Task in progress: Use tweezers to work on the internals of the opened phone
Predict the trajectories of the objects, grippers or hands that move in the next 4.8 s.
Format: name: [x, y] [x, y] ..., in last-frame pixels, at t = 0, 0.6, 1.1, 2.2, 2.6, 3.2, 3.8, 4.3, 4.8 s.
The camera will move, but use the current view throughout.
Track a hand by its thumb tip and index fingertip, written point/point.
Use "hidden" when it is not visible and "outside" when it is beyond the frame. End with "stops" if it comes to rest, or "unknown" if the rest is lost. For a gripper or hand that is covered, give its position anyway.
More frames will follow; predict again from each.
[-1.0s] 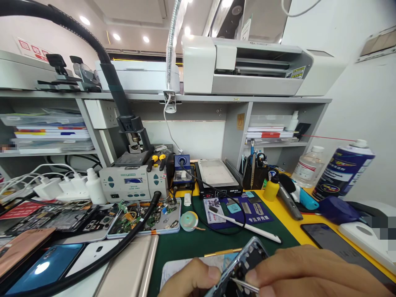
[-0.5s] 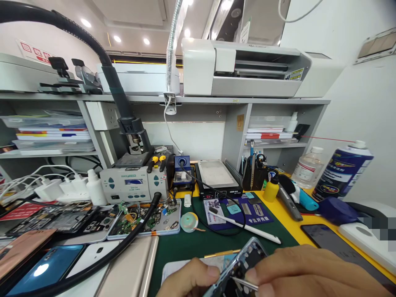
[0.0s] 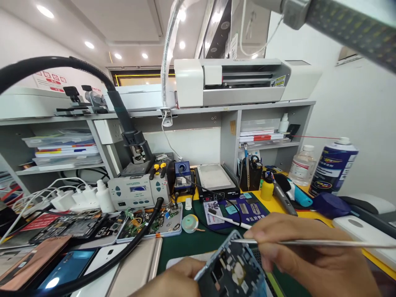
metal tweezers: [316, 243] [286, 215] [274, 220] [268, 231] [288, 237] [277, 240] [275, 241] [274, 234] [269, 229]
opened phone with exposed internals: hidden [233, 288] [226, 285] outside outside [239, 296] [238, 296] [237, 295] [227, 291]
right hand: [258, 245]/[259, 251] [260, 221]/[252, 228] [256, 227]/[251, 236] [253, 235]/[252, 244] [257, 256]/[251, 255] [255, 265]/[252, 264] [255, 269]/[252, 261] [258, 246]/[252, 255] [248, 249]/[249, 250]

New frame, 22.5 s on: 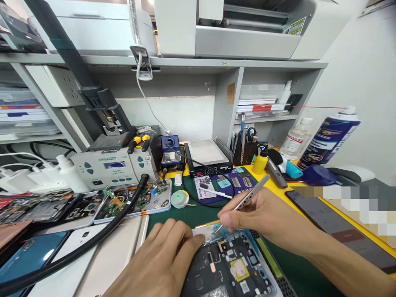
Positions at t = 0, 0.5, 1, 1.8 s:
left hand: [201, 296]/[203, 240] [201, 244]/[203, 242] [196, 242]/[206, 241] [197, 246]/[213, 245]
right hand: [221, 228]/[221, 219] [218, 221]/[219, 224] [217, 220]/[220, 227] [222, 226]/[221, 227]

